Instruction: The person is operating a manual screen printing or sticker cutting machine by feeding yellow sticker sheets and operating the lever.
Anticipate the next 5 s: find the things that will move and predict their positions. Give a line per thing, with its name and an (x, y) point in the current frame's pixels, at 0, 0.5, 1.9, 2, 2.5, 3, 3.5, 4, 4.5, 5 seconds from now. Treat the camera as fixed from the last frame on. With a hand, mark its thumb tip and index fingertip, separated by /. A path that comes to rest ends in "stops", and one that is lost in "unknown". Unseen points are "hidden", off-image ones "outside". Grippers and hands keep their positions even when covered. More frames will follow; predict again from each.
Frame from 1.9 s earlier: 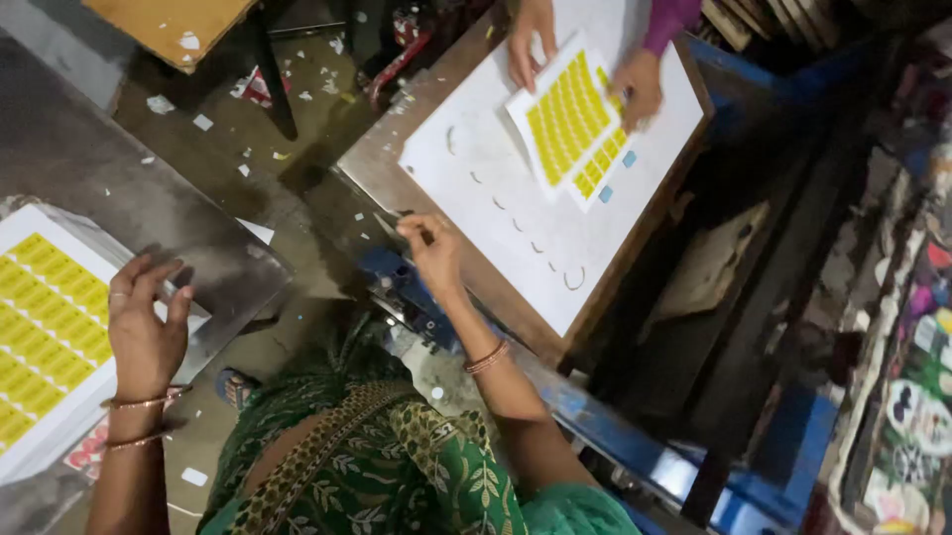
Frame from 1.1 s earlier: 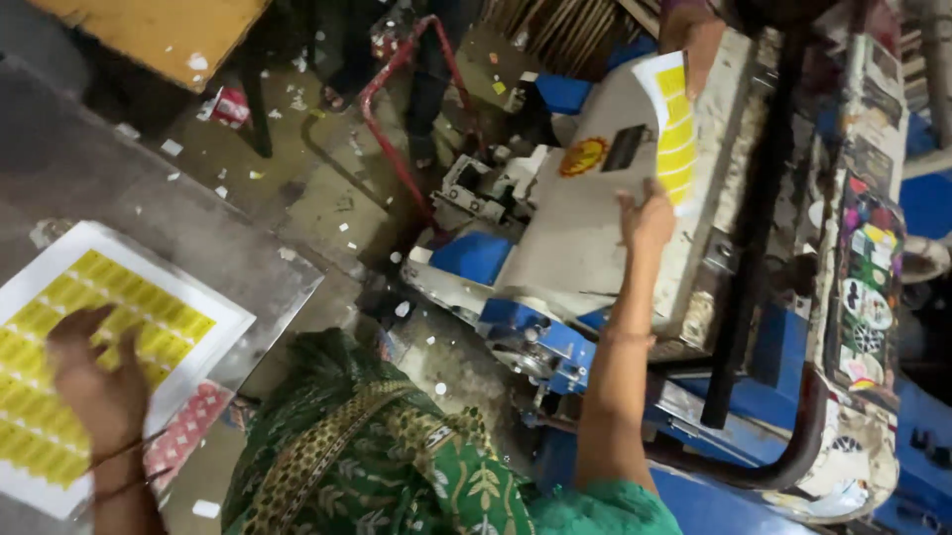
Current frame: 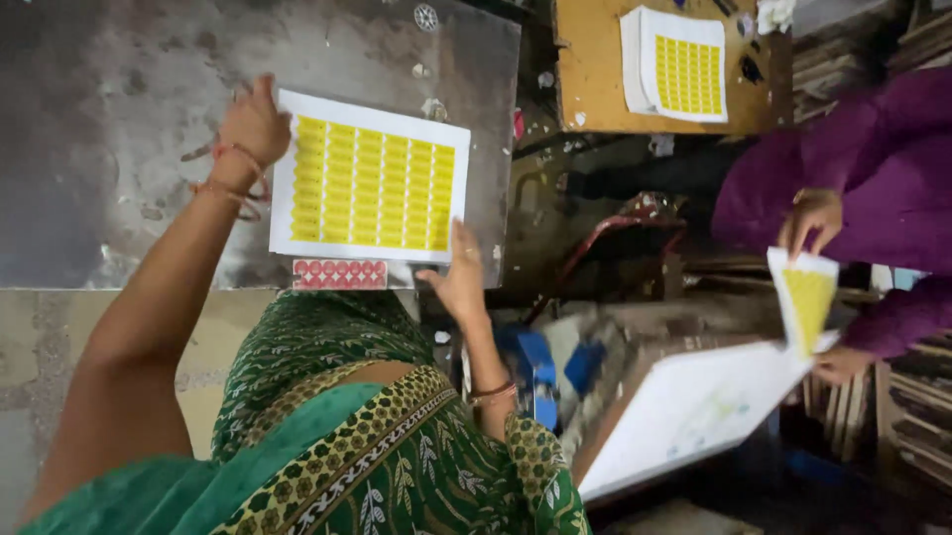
yellow sticker sheet: (372, 184) (378, 196) (357, 169) (357, 169) (357, 169) (357, 169) hidden hidden hidden hidden
yellow sticker sheet: (805, 300) (805, 300) hidden hidden (709, 415) (563, 225) (360, 177) (362, 185) (286, 142) (286, 142)
yellow sticker sheet: hidden hidden hidden hidden (726, 275) (726, 275) hidden hidden hidden (680, 377)
left hand: (287, 120)/(268, 88) (341, 137)/(326, 105) (327, 119)/(302, 99) (379, 145)/(374, 117) (455, 249)/(458, 231) (539, 325)/(541, 270) (287, 117)/(278, 104) (307, 104)/(308, 89) (454, 246)/(466, 225) (487, 291)/(506, 273)
right hand: (417, 272)/(447, 223) (428, 272)/(461, 242) (531, 395)/(532, 391) (583, 436)/(578, 433) (653, 388)/(669, 411) (517, 280)/(527, 266) (396, 266)/(406, 229) (428, 260)/(453, 231) (628, 441)/(618, 433) (620, 357)/(648, 373)

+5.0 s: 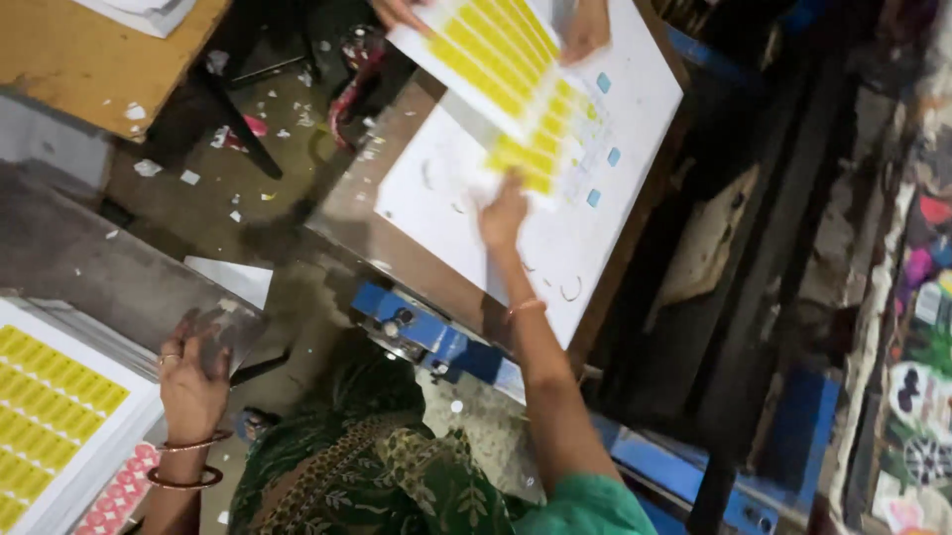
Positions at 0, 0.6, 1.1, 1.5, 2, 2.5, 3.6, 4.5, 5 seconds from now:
yellow sticker sheet: (535, 141) (66, 317) (7, 420) (26, 409) (19, 421) (19, 421) hidden hidden hidden
yellow sticker sheet: (488, 48) (488, 48) hidden hidden hidden (497, 150) (44, 389) (20, 417) (20, 417)
yellow sticker sheet: hidden hidden hidden hidden hidden (494, 73) hidden hidden (436, 126)
left hand: (226, 347)/(210, 319) (37, 368)/(48, 366) outside outside (201, 340)/(180, 314) (227, 353)/(214, 323) outside (206, 339)/(190, 312) (212, 347)/(205, 317)
right hand: (478, 192)/(516, 171) (111, 410)/(64, 390) (153, 395)/(116, 335) (165, 389)/(148, 338) (607, 291)/(588, 284) (445, 203)/(482, 173) (145, 394)/(106, 331) (628, 287)/(611, 290) (408, 227)/(441, 187)

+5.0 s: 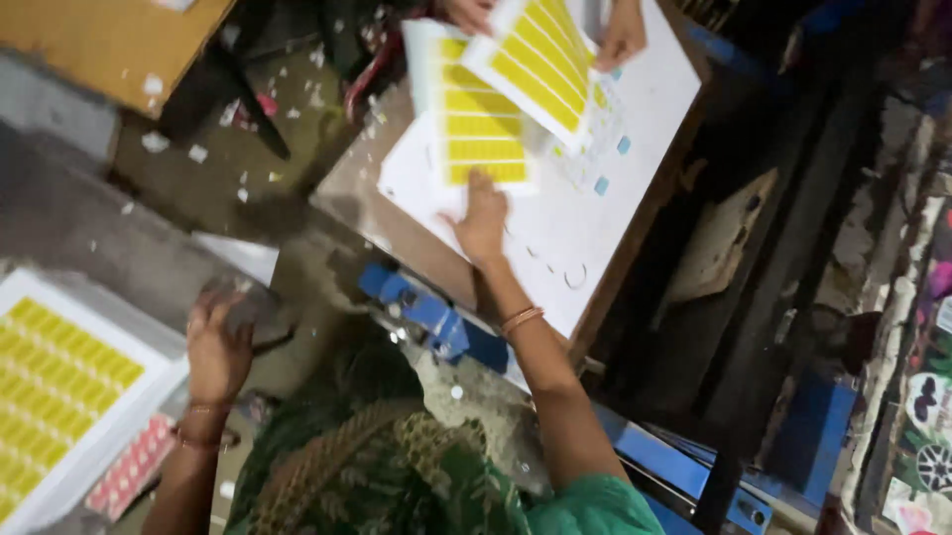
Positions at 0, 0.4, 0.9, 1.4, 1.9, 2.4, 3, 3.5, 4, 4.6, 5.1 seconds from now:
yellow sticker sheet: (479, 119) (229, 215) outside (58, 383) (24, 415) stops
yellow sticker sheet: (538, 59) (538, 59) hidden hidden hidden (578, 155) (335, 228) (624, 450) (417, 408) outside outside
left hand: (252, 331)/(246, 301) (243, 310)/(209, 280) outside outside (112, 344)/(88, 331) (221, 345)/(212, 316) (143, 347)/(104, 326) (59, 409)/(34, 390) (255, 412)/(268, 368) outside outside
right hand: (442, 219)/(477, 180) (242, 307)/(216, 277) (122, 435)/(67, 399) (164, 378)/(145, 334) (541, 284)/(538, 285) (489, 202)/(528, 181) (235, 352)/(236, 291) (548, 367)/(527, 316) (368, 397)/(351, 357) outside outside

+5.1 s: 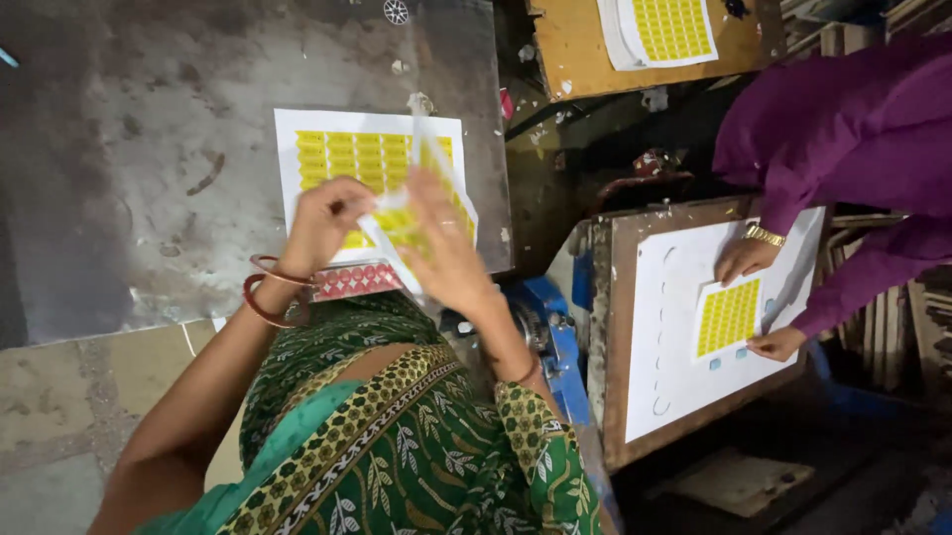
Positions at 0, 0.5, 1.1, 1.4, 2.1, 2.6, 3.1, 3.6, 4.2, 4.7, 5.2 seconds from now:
yellow sticker sheet: (424, 208) (386, 197) (373, 189) (353, 179) (353, 179) (353, 179) hidden hidden hidden hidden hidden
yellow sticker sheet: (727, 317) (727, 317) hidden hidden (773, 390) (607, 212) (366, 179) (373, 199) (282, 161) stops
yellow sticker sheet: hidden hidden hidden hidden hidden (768, 324) hidden hidden hidden (719, 332) (502, 179)
left hand: (372, 213)/(367, 203) (292, 226)/(286, 227) (298, 247)/(282, 248) (289, 218)/(257, 216) (506, 291)/(504, 274) (555, 286)/(549, 241) (300, 133)/(280, 119) (300, 125)/(299, 119) (489, 242)/(499, 219) (519, 275)/(532, 258) (459, 214)/(449, 195)
right hand: (412, 243)/(414, 181) (448, 275)/(478, 223) (459, 254)/(476, 228) (519, 305)/(521, 292) (711, 371)/(722, 381) (561, 266)/(563, 251) (423, 245)/(428, 210) (441, 261)/(468, 226) (725, 488)/(716, 473) (653, 322)/(683, 334) (476, 253)/(484, 220)

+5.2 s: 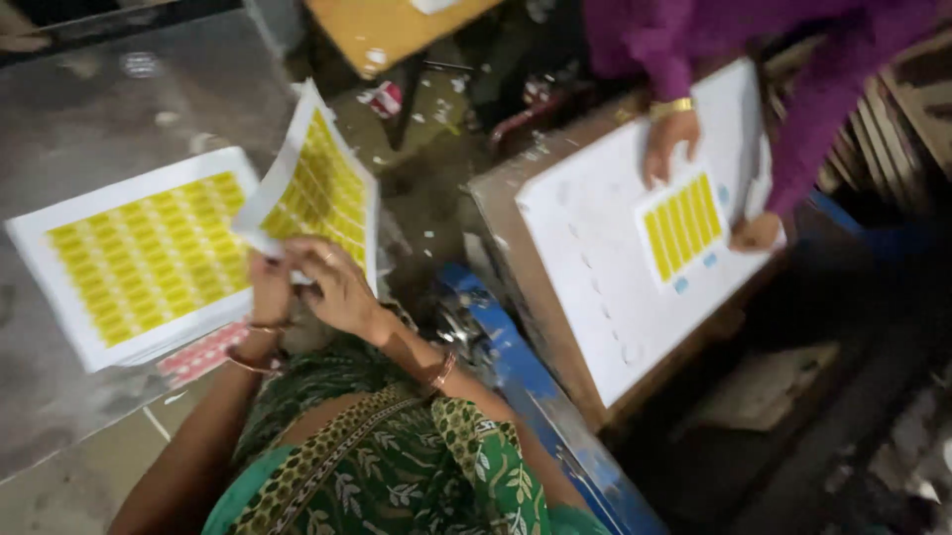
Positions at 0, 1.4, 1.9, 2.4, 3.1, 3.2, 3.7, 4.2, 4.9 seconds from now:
yellow sticker sheet: (315, 196) (154, 248) (154, 248) (154, 248) hidden hidden hidden hidden hidden
yellow sticker sheet: (681, 226) hidden (712, 269) (404, 196) (205, 269) (214, 259) (157, 252) stops
yellow sticker sheet: hidden hidden (618, 85) (618, 85) (618, 85) (618, 85) (618, 85) (618, 85) (405, 200)
left hand: (291, 251)/(277, 236) (325, 272)/(323, 243) (368, 281)/(366, 255) (355, 264)/(342, 233) (92, 224)/(77, 206) (108, 217)/(103, 206) (231, 247)/(218, 224) (390, 279)/(394, 254) (364, 261)/(342, 223)
right hand: (309, 288)/(297, 251) (587, 356)/(587, 356) (636, 271)/(667, 279) (355, 275)/(348, 255) (294, 304)/(300, 241) (291, 296)/(298, 246) (407, 323)/(409, 309) (773, 335)/(767, 335) (357, 271)/(347, 246)

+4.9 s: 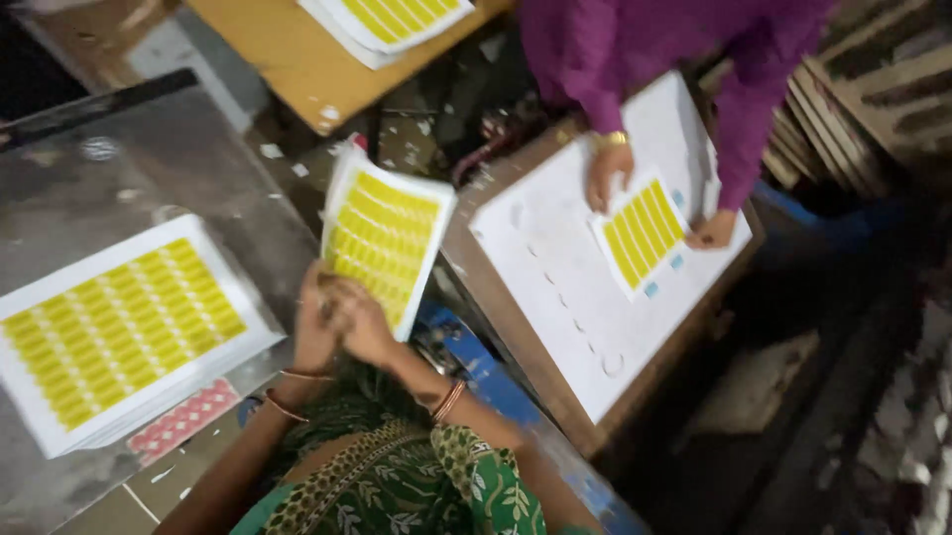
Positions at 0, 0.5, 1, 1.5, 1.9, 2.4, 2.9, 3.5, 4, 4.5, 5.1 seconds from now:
yellow sticker sheet: (379, 242) (122, 356) (152, 339) (112, 331) (112, 331) (112, 331) hidden hidden hidden hidden hidden
yellow sticker sheet: (641, 232) hidden hidden hidden (683, 287) (402, 216) (160, 338) (178, 325) (115, 332) stops
yellow sticker sheet: hidden hidden hidden hidden hidden (629, 229) hidden hidden hidden (640, 241) (446, 223)
left hand: (343, 306)/(318, 271) (8, 332)/outside (47, 312)/(37, 295) (286, 307)/(283, 279) (346, 335)/(350, 309) (354, 328)/(345, 293) (34, 327)/(20, 326) (68, 300)/(52, 283) (283, 292)/(276, 263) (314, 324)/(314, 295) (260, 338)/(250, 309)
right hand: (338, 317)/(325, 293) (211, 373)/(193, 327) (265, 356)/(265, 308) (591, 375)/(581, 376) (661, 300)/(665, 305) (396, 289)/(397, 284) (194, 369)/(187, 329) (255, 355)/(253, 302) (584, 350)/(577, 348) (563, 262)/(601, 257) (413, 276)/(452, 223)

